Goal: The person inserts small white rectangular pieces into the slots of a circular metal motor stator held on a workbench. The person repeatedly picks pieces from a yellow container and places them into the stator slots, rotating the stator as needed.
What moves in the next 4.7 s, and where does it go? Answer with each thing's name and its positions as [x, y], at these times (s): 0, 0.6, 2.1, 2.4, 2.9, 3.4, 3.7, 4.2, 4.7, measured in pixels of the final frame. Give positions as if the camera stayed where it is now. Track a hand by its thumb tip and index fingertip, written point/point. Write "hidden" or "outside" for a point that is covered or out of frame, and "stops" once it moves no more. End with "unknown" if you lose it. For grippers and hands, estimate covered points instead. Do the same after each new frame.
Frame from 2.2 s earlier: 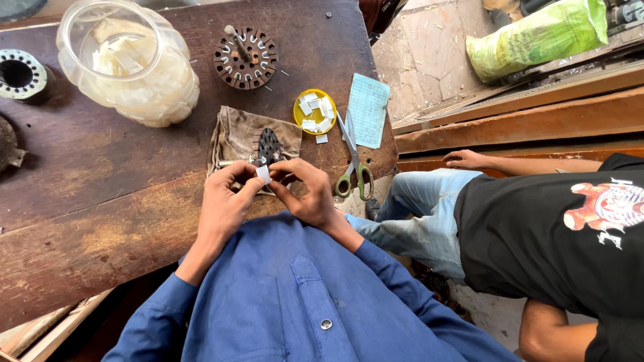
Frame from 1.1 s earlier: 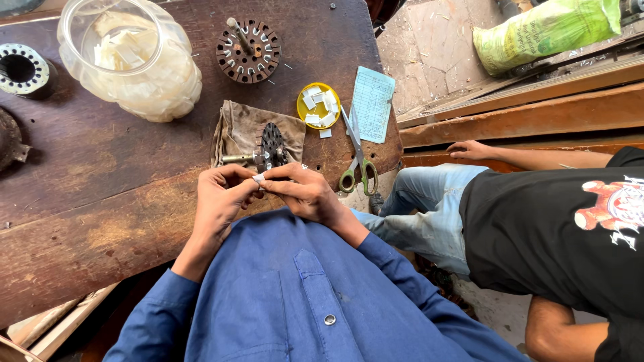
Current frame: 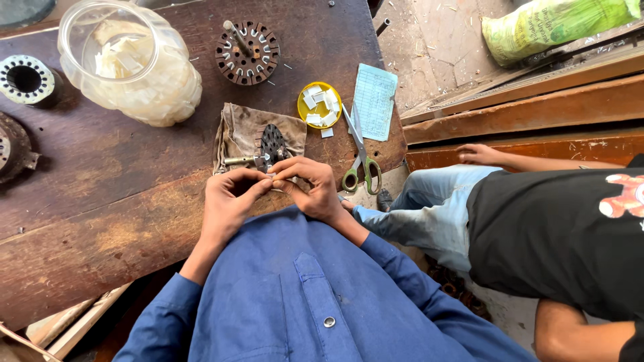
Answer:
dark slotted motor stator with shaft: [272, 147] [268, 156] [263, 159] [261, 157] [263, 157] [262, 160] [262, 161] [262, 160] [289, 166]
small white rectangular piece: [272, 177] [268, 143] [257, 163] [256, 158] [259, 156] [257, 160] [258, 159] hidden hidden
left hand: [267, 182]/[270, 177] [280, 191]/[257, 149] [275, 195]/[259, 153] [273, 196]/[258, 148] [273, 195]/[258, 151] [274, 196]/[258, 151] [273, 196]/[258, 153] [272, 194]/[256, 152] [262, 180]/[275, 148]
right hand: [276, 183]/[276, 179] [271, 142]/[274, 139] [260, 168]/[260, 163] [260, 163]/[259, 157] [268, 161]/[270, 156] [260, 160]/[262, 158] [261, 164]/[260, 161] [301, 129]/[300, 120] [307, 127]/[307, 115]

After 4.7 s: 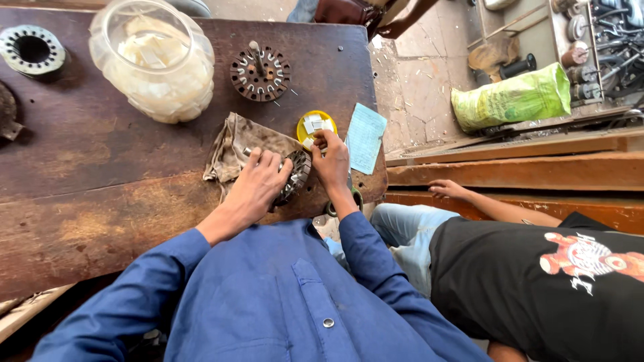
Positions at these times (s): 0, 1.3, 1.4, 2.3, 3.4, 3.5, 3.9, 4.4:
dark slotted motor stator with shaft: [292, 177] [281, 182] [270, 173] [270, 192] [279, 151] stops
small white rectangular piece: [309, 144] [311, 184] [314, 182] [300, 180] [321, 170] [315, 169] [309, 168] [298, 199]
left hand: [265, 185]/[283, 158] [279, 206]/[277, 154] [284, 213]/[262, 158] [260, 204]/[259, 180] [199, 171]/[212, 162] [190, 186]/[195, 188] [200, 205]/[204, 176] [290, 191]/[293, 191]
right hand: [313, 145]/[315, 134] [313, 187]/[313, 186] [315, 186]/[315, 185] [305, 182]/[298, 186] [323, 173]/[316, 172] [319, 174]/[312, 174] [310, 171]/[308, 170] [310, 198]/[305, 192]

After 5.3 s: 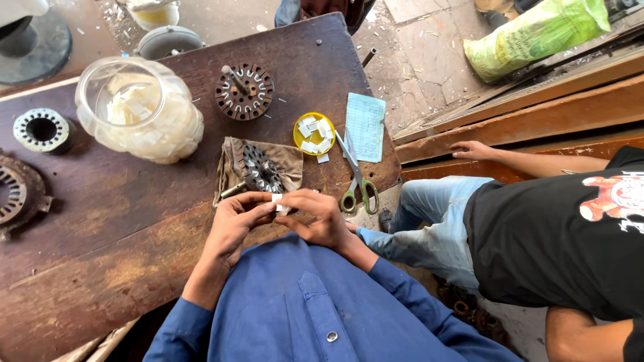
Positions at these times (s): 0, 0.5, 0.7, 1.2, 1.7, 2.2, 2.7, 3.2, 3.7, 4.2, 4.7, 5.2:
dark slotted motor stator with shaft: [262, 170] [262, 170] [262, 170] [262, 170] [262, 170] [266, 173] [268, 194] [266, 190] stops
small white rectangular piece: [280, 203] [278, 205] [280, 205] [297, 215] [341, 214] [305, 196] [271, 186] [277, 172] [269, 181] stops
left hand: [270, 204]/[274, 197] [273, 208]/[274, 208] [275, 208]/[274, 209] [199, 249]/[224, 232] [203, 226]/[215, 201] [256, 182]/[244, 165] [277, 233]/[262, 183] [277, 224]/[263, 179] stops
right hand: [283, 218]/[280, 201] [291, 218]/[281, 211] [286, 213]/[282, 206] [303, 221]/[302, 218] [344, 219]/[343, 215] [309, 200]/[311, 195] [272, 189]/[274, 185] [279, 176]/[284, 173] [274, 184]/[279, 180] stops

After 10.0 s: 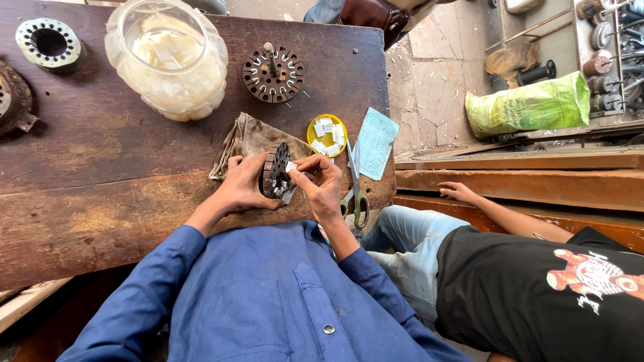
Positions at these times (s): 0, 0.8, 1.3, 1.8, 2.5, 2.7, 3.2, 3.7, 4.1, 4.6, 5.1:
dark slotted motor stator with shaft: [276, 172] [276, 171] [276, 170] [276, 170] [275, 172] [275, 174] [297, 174] [283, 173] stops
small white rectangular piece: [291, 167] [291, 169] [279, 169] [277, 171] [274, 172] [274, 174] hidden hidden hidden hidden hidden
left hand: [279, 207]/[275, 158] [278, 208]/[274, 154] [276, 206]/[274, 155] [278, 207]/[277, 154] [276, 207]/[273, 156] [276, 209]/[272, 158] [297, 212]/[285, 164] [294, 211]/[277, 158] [289, 211]/[279, 158] [289, 206]/[278, 165] [284, 207]/[281, 167]
right hand: [293, 173]/[300, 169] [294, 174]/[298, 172] [279, 175]/[283, 173] [280, 177]/[281, 172] [280, 172]/[280, 170] [279, 176]/[279, 172] [308, 183]/[310, 181] [331, 168]/[338, 162] [328, 166]/[340, 159] [327, 168]/[334, 162] [318, 149]/[323, 143]

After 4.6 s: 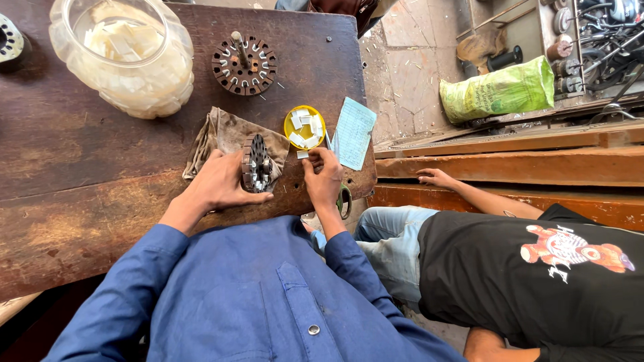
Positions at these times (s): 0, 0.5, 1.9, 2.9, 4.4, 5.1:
dark slotted motor stator with shaft: [257, 164] [256, 167] [266, 168] [265, 166] [288, 169] [286, 166]
small white rectangular piece: hidden [295, 139] [307, 145] [287, 173] hidden hidden
left hand: [268, 201]/[254, 159] [263, 202]/[257, 162] [253, 125]/[223, 105] [261, 130]/[246, 127] [316, 158]/[277, 133] [315, 155]/[274, 128]
right hand: [306, 161]/[312, 154] [295, 142]/[300, 136] [308, 149]/[312, 148] [291, 172]/[292, 172] [296, 177]/[298, 171] [296, 176]/[298, 168]

